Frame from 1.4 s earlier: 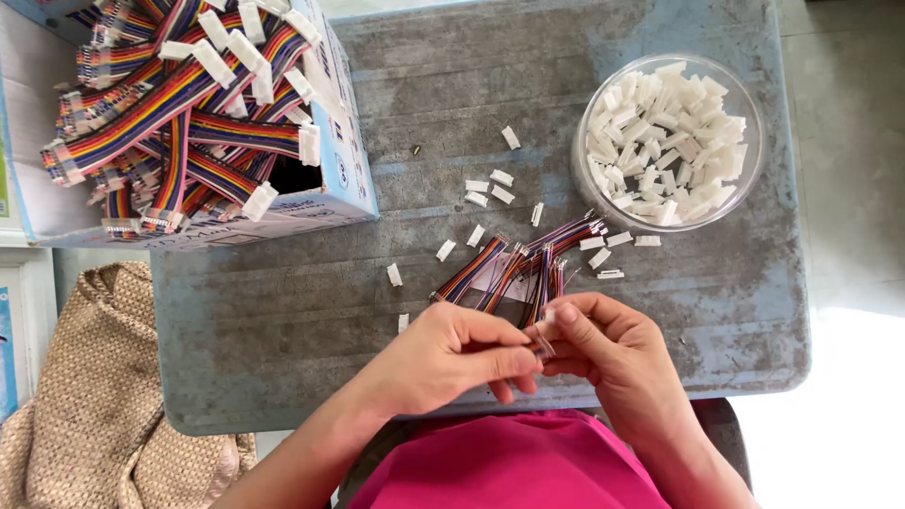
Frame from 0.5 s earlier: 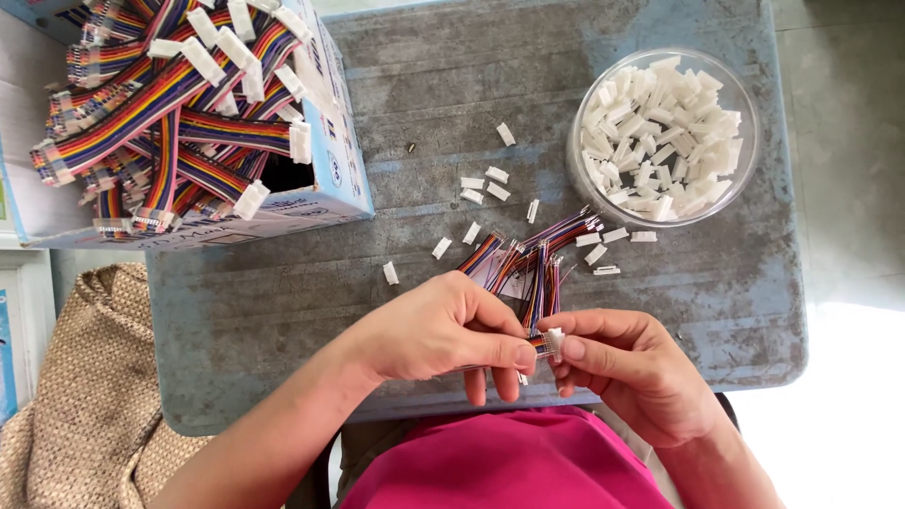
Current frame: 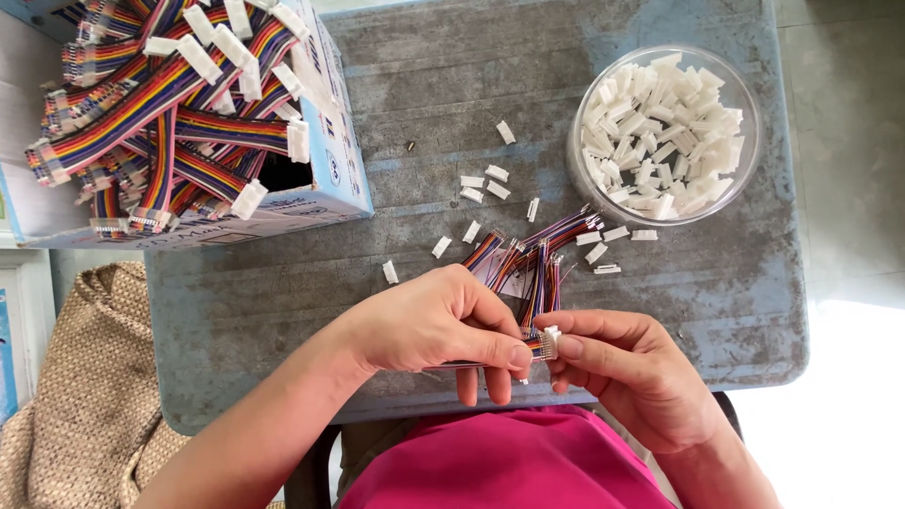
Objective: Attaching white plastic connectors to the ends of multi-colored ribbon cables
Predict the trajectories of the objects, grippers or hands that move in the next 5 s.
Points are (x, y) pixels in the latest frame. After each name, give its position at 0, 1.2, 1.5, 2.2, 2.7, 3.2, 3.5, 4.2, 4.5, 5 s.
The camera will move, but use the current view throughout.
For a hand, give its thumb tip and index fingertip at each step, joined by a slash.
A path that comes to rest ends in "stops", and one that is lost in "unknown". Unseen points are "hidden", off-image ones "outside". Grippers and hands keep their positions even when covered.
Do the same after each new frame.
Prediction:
multi-colored ribbon cable: (488, 355) (488, 339) (493, 337) (491, 333) (488, 324) (469, 273) (92, 43) (141, 90) stops
white plastic connector: (552, 341) (543, 332) (544, 332) (544, 332) (535, 330) (507, 289) (146, 3) (179, 19) stops
multi-colored ribbon cable: (470, 263) (470, 263) (470, 263) (470, 263) (470, 263) (470, 263) (470, 263) (467, 275) (475, 273) (508, 278)
white plastic connector: hidden hidden hidden hidden hidden hidden (639, 171) (583, 255) hidden hidden
left hand: (530, 362)/(523, 381) (526, 341)/(520, 357) (535, 345)/(519, 362) (526, 342)/(519, 354) (512, 330)/(477, 341) (479, 306)/(495, 314) (99, 22)/outside (466, 270)/(456, 270) (478, 268)/(469, 272) (503, 321)/(516, 274)
right hand: (565, 350)/(542, 323) (544, 342)/(537, 325) (547, 343)/(538, 327) (549, 338)/(539, 323) (532, 339)/(526, 325) (579, 287)/(574, 275) (640, 175)/(651, 168) (608, 274)/(584, 241) (525, 299)/(510, 288) (498, 330)/(496, 365)

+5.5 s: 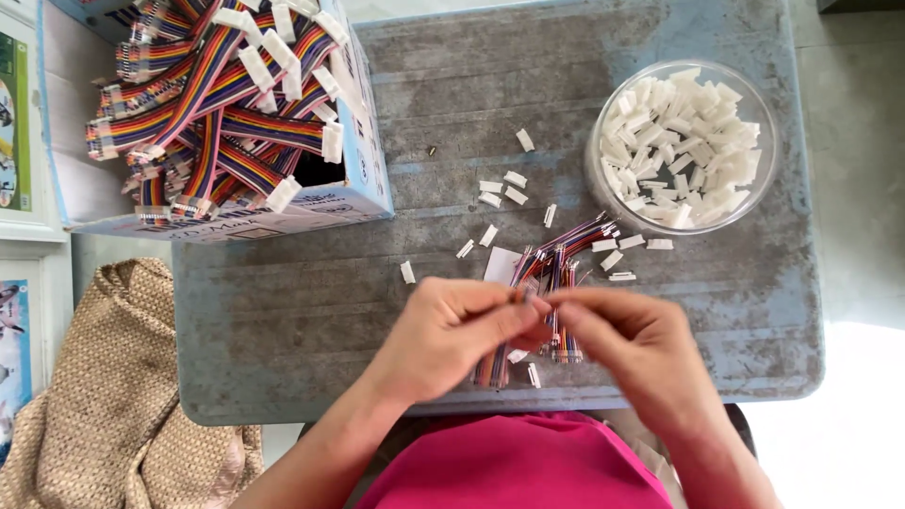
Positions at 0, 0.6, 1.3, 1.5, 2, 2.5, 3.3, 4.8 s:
multi-colored ribbon cable: (506, 336) (516, 352) (511, 360) (512, 361) (509, 362) (504, 364) (490, 325) (487, 359)
white plastic connector: hidden hidden hidden hidden hidden hidden (567, 316) (549, 344)
left hand: (536, 318)/(553, 313) (550, 332)/(562, 338) (546, 342)/(563, 335) (545, 341)/(560, 343) (543, 349)/(562, 339) (541, 350)/(548, 360) (529, 308)/(546, 320) (530, 362)/(525, 377)
right hand: (563, 311)/(543, 301) (567, 304)/(545, 309) (559, 316)/(561, 331) (562, 304)/(536, 304) (573, 308)/(606, 366) (551, 315)/(524, 321) (561, 324)/(558, 253) (561, 354)/(538, 333)

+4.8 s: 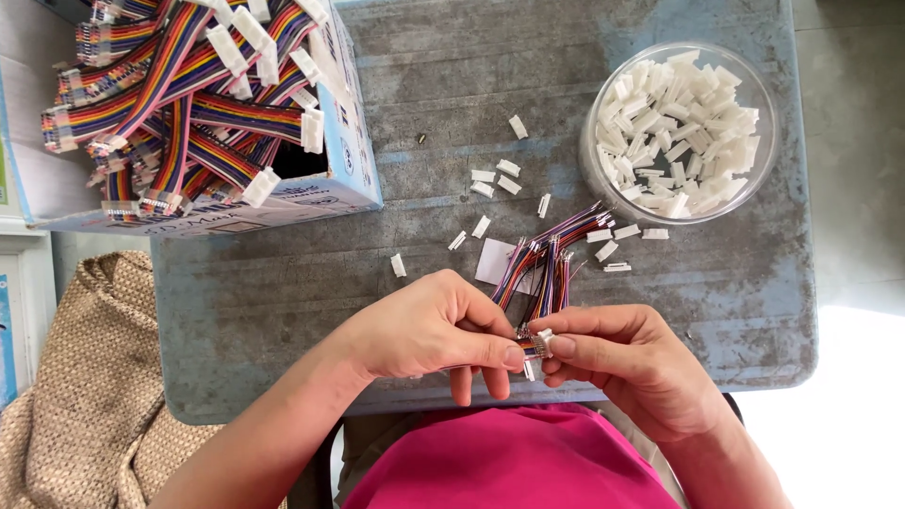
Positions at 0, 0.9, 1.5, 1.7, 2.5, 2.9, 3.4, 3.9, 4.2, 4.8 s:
multi-colored ribbon cable: (481, 359) (484, 354) (485, 328) (484, 326) (486, 312) (501, 307) (497, 298) (493, 294) (492, 292) (155, 74)
white plastic connector: (544, 341) (545, 342) (540, 316) (535, 321) (532, 320) (551, 305) (548, 304) (543, 304) (541, 303) (223, 16)
left hand: (526, 362)/(521, 376) (528, 353)/(521, 365) (532, 337)/(521, 361) (511, 332)/(504, 354) (514, 324)/(482, 344) (542, 327)/(537, 305) (525, 321)/(516, 331) (526, 314)/(521, 317) (523, 315)/(519, 326) (214, 36)/(194, 21)
right hand: (557, 351)/(533, 329) (555, 353)/(540, 335) (544, 324)/(534, 314) (542, 326)/(532, 314) (535, 330)/(526, 318) (559, 316)/(548, 307) (558, 315)/(549, 300) (553, 314)/(545, 299) (551, 312)/(540, 298) (625, 177)/(628, 155)

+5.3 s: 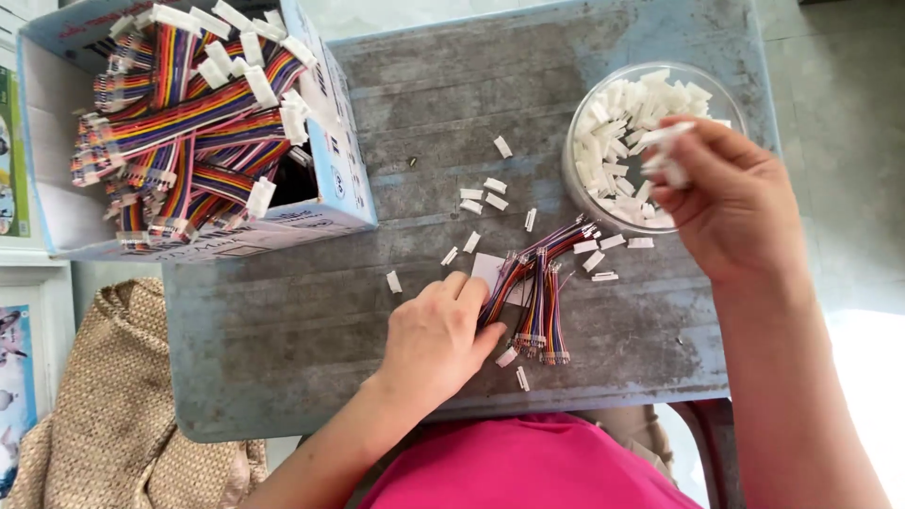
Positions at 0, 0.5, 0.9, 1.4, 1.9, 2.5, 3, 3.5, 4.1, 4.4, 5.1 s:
multi-colored ribbon cable: (498, 297) (451, 259) (516, 273) (490, 295) (493, 297) (503, 363) (494, 356) (482, 348) (475, 361) (472, 369) (471, 357)
white plastic connector: (665, 137) (598, 260) hidden hidden hidden hidden hidden (551, 315) (530, 343) stops
white plastic connector: (670, 171) (611, 274) hidden hidden hidden hidden hidden hidden hidden hidden (570, 342)
left hand: (497, 330)/(472, 311) (450, 274)/(457, 254) (502, 326)/(498, 254) (508, 314)/(526, 300) (502, 294)/(526, 290) (544, 336)/(538, 366) (536, 331)/(537, 355) (514, 342)/(520, 352) (518, 371)/(526, 381) (513, 369)/(511, 384) (509, 361)/(498, 379)
right hand: (676, 139)/(664, 128) (597, 269)/(617, 300) (516, 326)/(495, 335) (502, 341)/(527, 379) (508, 342)/(495, 364) (533, 312)/(519, 311) (536, 302)/(530, 313) (550, 321)/(525, 301) (542, 348)/(516, 337) (543, 355)/(521, 341) (543, 354)/(529, 338)

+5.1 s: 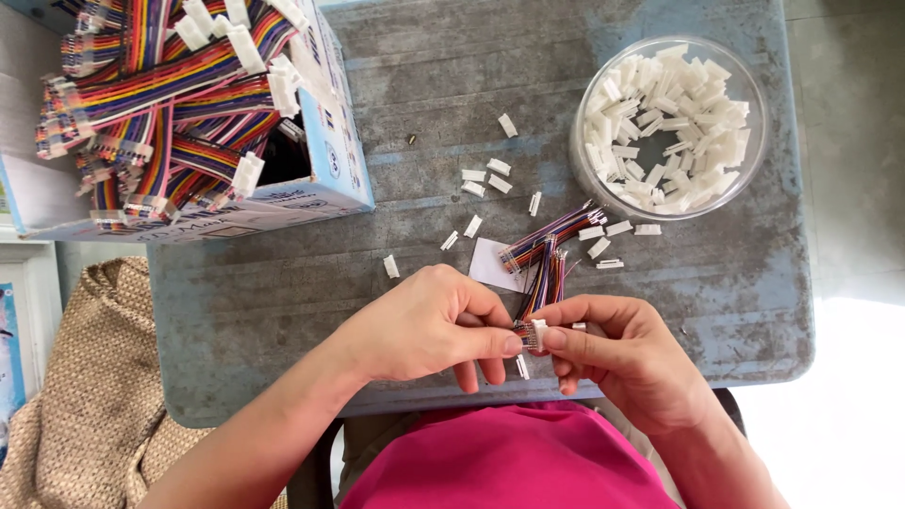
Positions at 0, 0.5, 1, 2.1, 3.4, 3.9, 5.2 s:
multi-colored ribbon cable: (478, 344) (477, 343) (466, 346) (466, 323) (469, 308) hidden hidden
white plastic connector: (539, 334) (532, 327) (523, 334) (514, 324) (521, 311) hidden hidden
multi-colored ribbon cable: (549, 240) (549, 240) (549, 240) (549, 240) (549, 240) (547, 237) (576, 276)
white plastic connector: (578, 328) (573, 330) (561, 332) (551, 333) (559, 318) (549, 338) (568, 345)
left hand: (518, 347)/(505, 366) (522, 344)/(511, 364) (499, 339)/(496, 365) (501, 323)/(459, 340) (501, 318)/(496, 320) (507, 260)/(500, 255) (528, 293)/(546, 280)
right hand: (550, 340)/(536, 324) (533, 334)/(526, 323) (528, 337)/(520, 325) (515, 331)/(507, 324) (526, 319)/(515, 307) (543, 298)/(527, 283) (556, 305)/(531, 327)

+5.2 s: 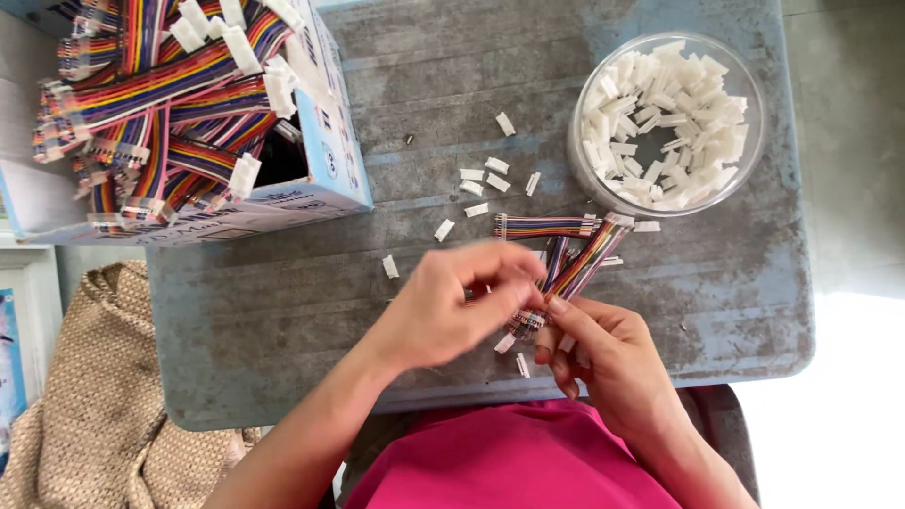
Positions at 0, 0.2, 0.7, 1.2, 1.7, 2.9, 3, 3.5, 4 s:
multi-colored ribbon cable: (574, 273) (541, 288) (525, 290) (525, 354) (508, 346) (492, 349) (491, 349) (482, 349) (482, 342)
white plastic connector: (567, 342) hidden hidden hidden hidden (542, 324) (541, 324) (548, 334) (546, 335)
left hand: (526, 290)/(543, 277) (554, 329)/(573, 313) (545, 298)/(559, 286) (564, 333)/(557, 356) (554, 320)/(559, 328) (537, 348)/(554, 359) (535, 346)/(551, 359) (528, 351)/(524, 370) (526, 350)/(515, 367)
right hand: (554, 302)/(530, 325) (547, 342)/(551, 379) (527, 334)/(556, 376) (562, 301)/(544, 293) (565, 294)/(547, 292) (555, 337)/(537, 288) (552, 336)/(529, 309) (560, 341)/(541, 322) (561, 345)/(541, 323)

